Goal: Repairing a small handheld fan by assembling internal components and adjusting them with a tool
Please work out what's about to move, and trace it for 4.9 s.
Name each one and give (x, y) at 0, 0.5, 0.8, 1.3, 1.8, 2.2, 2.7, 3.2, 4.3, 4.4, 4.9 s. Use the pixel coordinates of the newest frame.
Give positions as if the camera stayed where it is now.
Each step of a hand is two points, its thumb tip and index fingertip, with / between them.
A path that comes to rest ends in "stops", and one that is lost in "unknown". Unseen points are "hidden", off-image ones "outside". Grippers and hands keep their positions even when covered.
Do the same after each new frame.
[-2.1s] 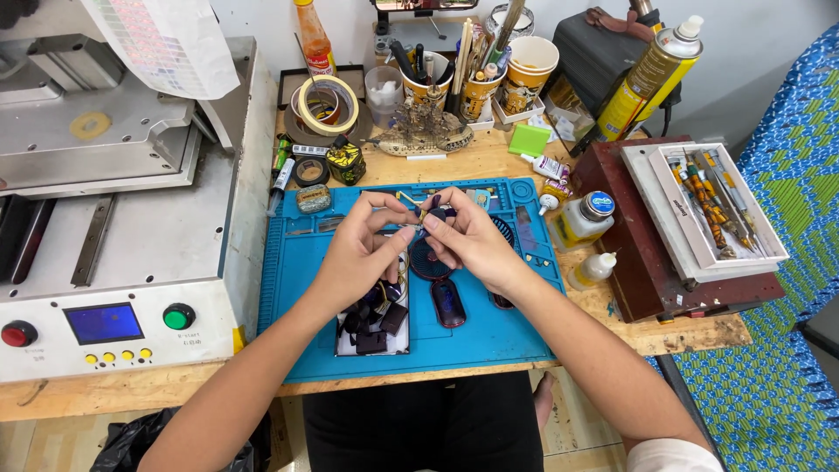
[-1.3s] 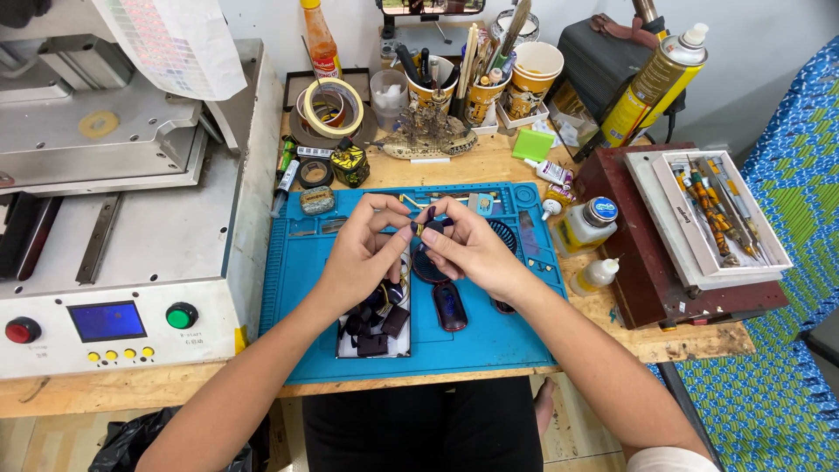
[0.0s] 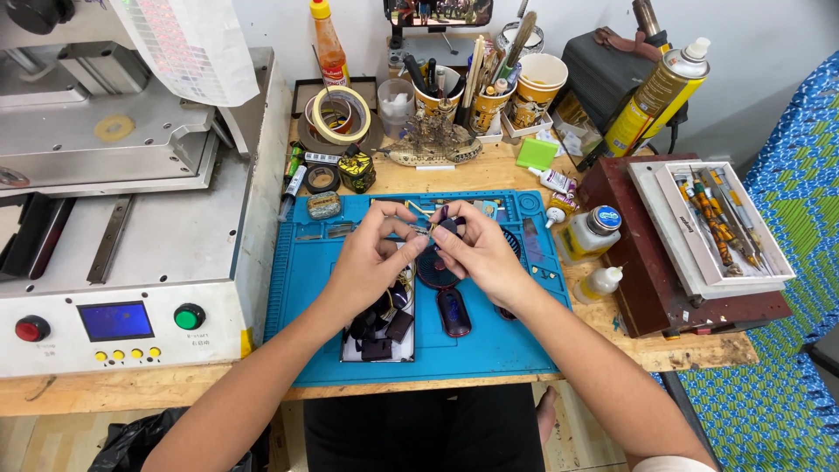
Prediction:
left hand: (423, 242)/(412, 222) (421, 252)/(426, 242) (423, 247)/(423, 236) (423, 246)/(423, 238) (421, 246)/(424, 239) (421, 249)/(423, 240) (421, 248)/(424, 239) (426, 250)/(430, 236) (415, 236)/(417, 230) (415, 236)/(417, 230) (425, 252)/(433, 251)
right hand: (436, 227)/(431, 223) (436, 221)/(430, 218) (445, 219)/(435, 216) (433, 232)/(426, 227) (429, 235)/(421, 229) (430, 235)/(423, 231) (431, 233)/(427, 230) (449, 216)/(441, 218) (436, 226)/(423, 215) (436, 228)/(425, 217) (462, 216)/(446, 211)

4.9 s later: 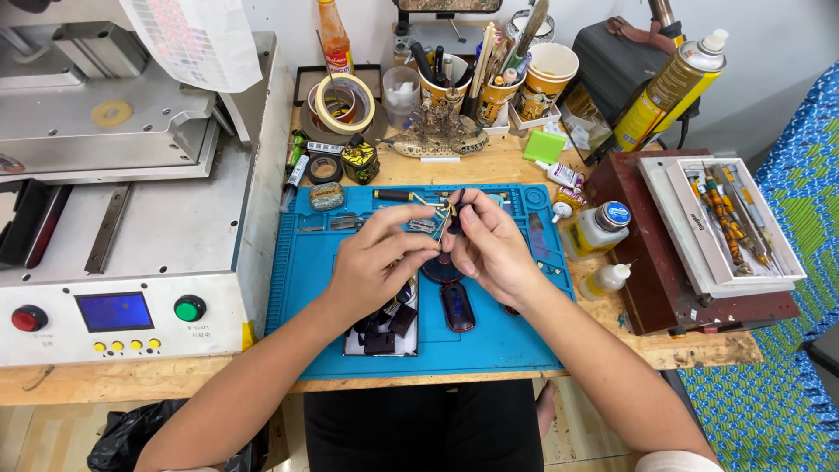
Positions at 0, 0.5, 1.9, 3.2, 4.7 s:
dark blue fan propeller with motor and wires: (456, 212) (442, 248) (484, 185) (452, 271) (454, 206)
left hand: (429, 245)/(438, 244) (425, 249)/(428, 244) (411, 228)/(396, 230) outside (415, 272)/(409, 271)
right hand: (467, 209)/(451, 203) (448, 235)/(427, 217) (476, 187)/(474, 180) (447, 288)/(447, 268) (447, 216)/(438, 199)

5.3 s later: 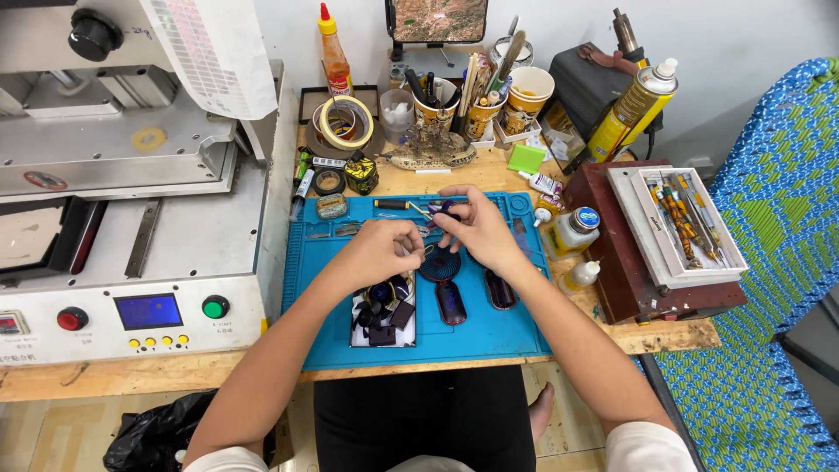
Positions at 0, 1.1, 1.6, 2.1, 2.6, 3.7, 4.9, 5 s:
dark blue fan propeller with motor and wires: (444, 210) (438, 210) (449, 211) (437, 228) (439, 223) (437, 223) (432, 230) (432, 232)
left hand: (420, 255)/(419, 253) (419, 215)/(422, 212) (433, 239)/(437, 239) (417, 220)/(425, 224) (427, 225)/(425, 229) (419, 227)/(421, 229) stops
right hand: (438, 218)/(439, 196) (435, 219)/(430, 208) (446, 214)/(435, 207) (429, 240)/(425, 235) (426, 227)/(423, 217) (428, 239)/(429, 226) stops

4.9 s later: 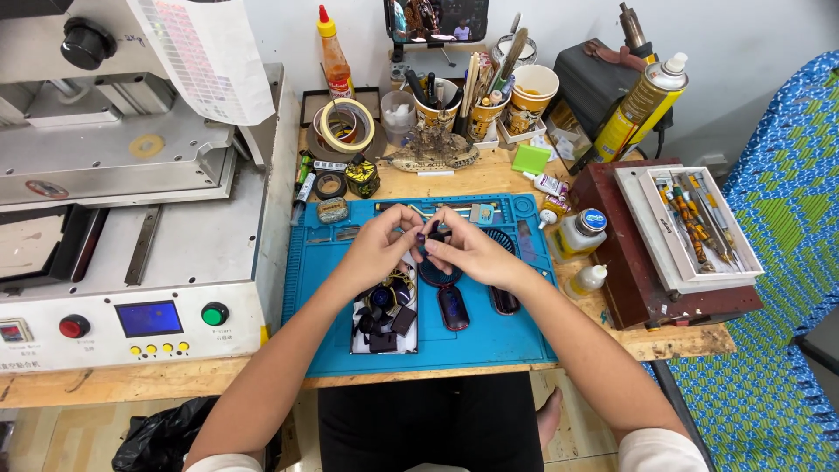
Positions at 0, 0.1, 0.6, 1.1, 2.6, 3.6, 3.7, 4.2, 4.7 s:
dark blue fan propeller with motor and wires: (431, 236) (432, 238) (436, 234) (449, 212) (436, 247) (441, 221) (440, 221) (441, 219) (449, 216)
right hand: (428, 242)/(424, 235) (430, 248)/(427, 239) (432, 245)/(425, 230) (446, 212)/(439, 208) (432, 250)/(418, 246) (437, 224)/(428, 221) (437, 224)/(428, 220) (440, 221)/(430, 219) (454, 208)/(442, 209)

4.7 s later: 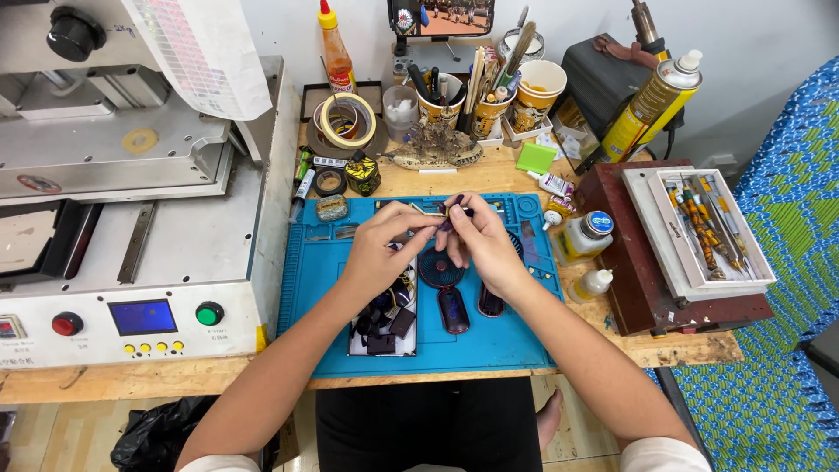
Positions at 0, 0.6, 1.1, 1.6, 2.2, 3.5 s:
dark blue fan propeller with motor and wires: (451, 214) (432, 243) (435, 241) (442, 222) (438, 224) (426, 242)
left hand: (428, 226)/(436, 218) (422, 233)/(427, 230) (424, 231)/(429, 232) (426, 229)/(426, 228) (427, 226)/(426, 233) (418, 232)/(407, 242)
right hand: (456, 206)/(444, 206) (432, 241)/(424, 242) (434, 248)/(429, 224) (437, 223)/(424, 224) (437, 223)/(424, 203) outside/(558, 452)

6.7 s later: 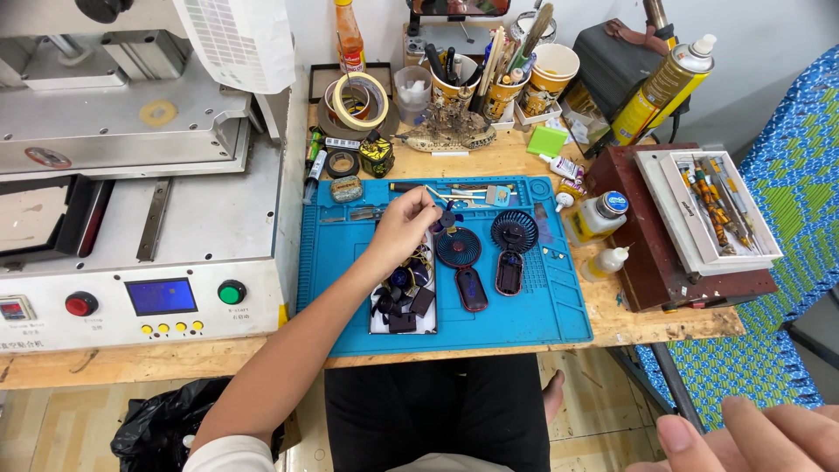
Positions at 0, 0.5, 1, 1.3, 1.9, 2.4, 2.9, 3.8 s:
dark blue fan propeller with motor and wires: (447, 219) (446, 217) (445, 218) (444, 218) (445, 217) (445, 217) (448, 218) (439, 187)
left hand: (436, 212)/(433, 221) (439, 208)/(427, 220) (439, 208)/(427, 219) (438, 208)/(426, 219) (438, 208)/(427, 219) (439, 207)/(427, 219) (441, 207)/(429, 218) (425, 185)/(423, 198)

